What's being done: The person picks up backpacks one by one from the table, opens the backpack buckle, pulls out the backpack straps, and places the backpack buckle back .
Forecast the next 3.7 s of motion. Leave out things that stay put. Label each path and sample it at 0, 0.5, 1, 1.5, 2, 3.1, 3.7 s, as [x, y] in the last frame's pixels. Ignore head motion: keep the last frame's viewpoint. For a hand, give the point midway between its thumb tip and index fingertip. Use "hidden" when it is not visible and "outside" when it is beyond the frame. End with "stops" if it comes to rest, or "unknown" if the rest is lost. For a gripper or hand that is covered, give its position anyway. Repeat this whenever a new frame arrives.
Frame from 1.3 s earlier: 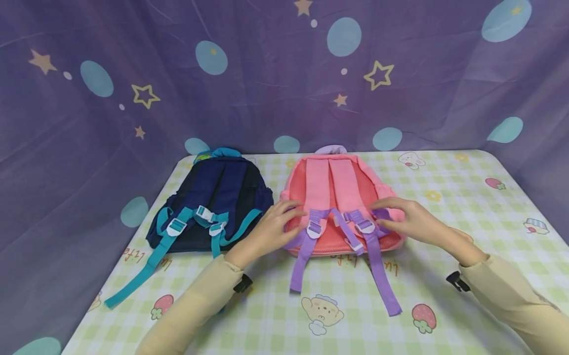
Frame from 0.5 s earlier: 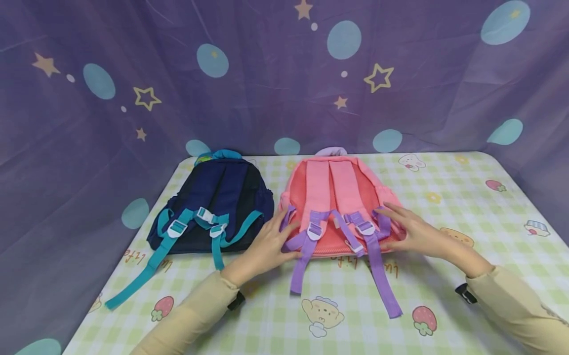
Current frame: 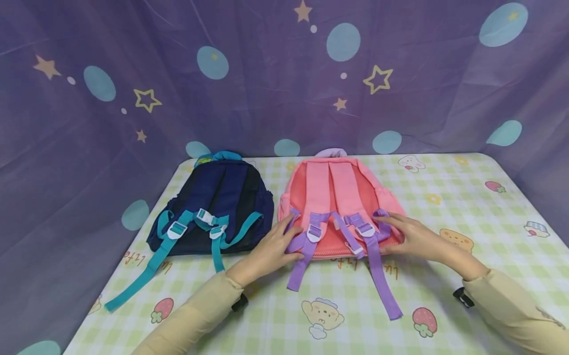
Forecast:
pink backpack with purple straps: [338, 205] [341, 205] [363, 204] [380, 204] [399, 205] [437, 205] [449, 205]
left hand: [297, 243] [301, 243] [324, 241] [341, 241] [362, 241] [400, 244] [415, 243]
right hand: [369, 236] [373, 237] [398, 238] [419, 238] [440, 239] [479, 236] unknown

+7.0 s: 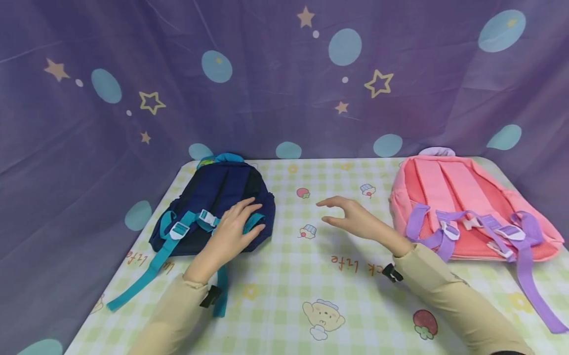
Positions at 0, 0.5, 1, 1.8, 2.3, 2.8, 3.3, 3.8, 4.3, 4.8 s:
navy backpack with teal straps: [217, 205] [217, 205] [217, 205] [218, 205] [219, 206] [222, 205] [235, 206] [248, 205] [264, 204] [280, 203]
left hand: [257, 216] [214, 218] [183, 223] [171, 228] [172, 228] [176, 231] [188, 232] [200, 231] [216, 231] [235, 231]
right hand: [314, 211] [285, 215] [264, 221] [245, 225] [245, 229] [249, 229] [260, 231] [275, 232] [293, 230] [312, 229]

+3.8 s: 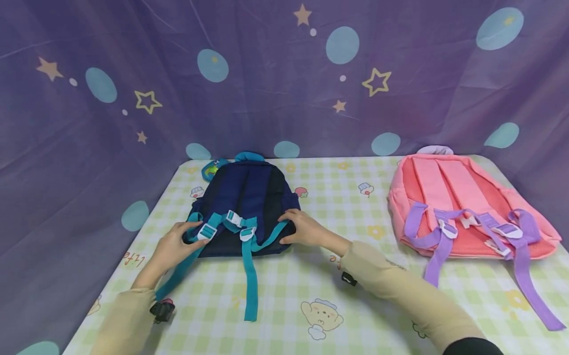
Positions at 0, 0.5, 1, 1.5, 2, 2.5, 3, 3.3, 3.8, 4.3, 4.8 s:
navy backpack with teal straps: [246, 205] [262, 204] [278, 203] [289, 202] [301, 202] [312, 201] [322, 201] stops
left hand: [198, 232] [214, 231] [232, 231] [246, 233] [260, 234] [272, 235] [282, 235] [284, 235] [278, 225] [297, 210] [314, 208]
right hand: [273, 231] [291, 230] [311, 229] [325, 228] [341, 227] [353, 228] [363, 228] [366, 227] [363, 222] [340, 212] [328, 211]

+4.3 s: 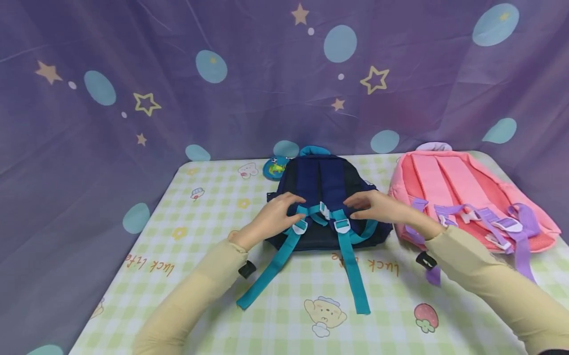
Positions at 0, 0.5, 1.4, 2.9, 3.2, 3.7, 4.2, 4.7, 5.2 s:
left hand: [298, 209] [314, 206] [315, 210] [316, 209] [315, 209] [310, 209] [306, 207] [300, 203] [295, 200]
right hand: [341, 210] [329, 209] [320, 214] [320, 211] [320, 212] [324, 212] [325, 215] stops

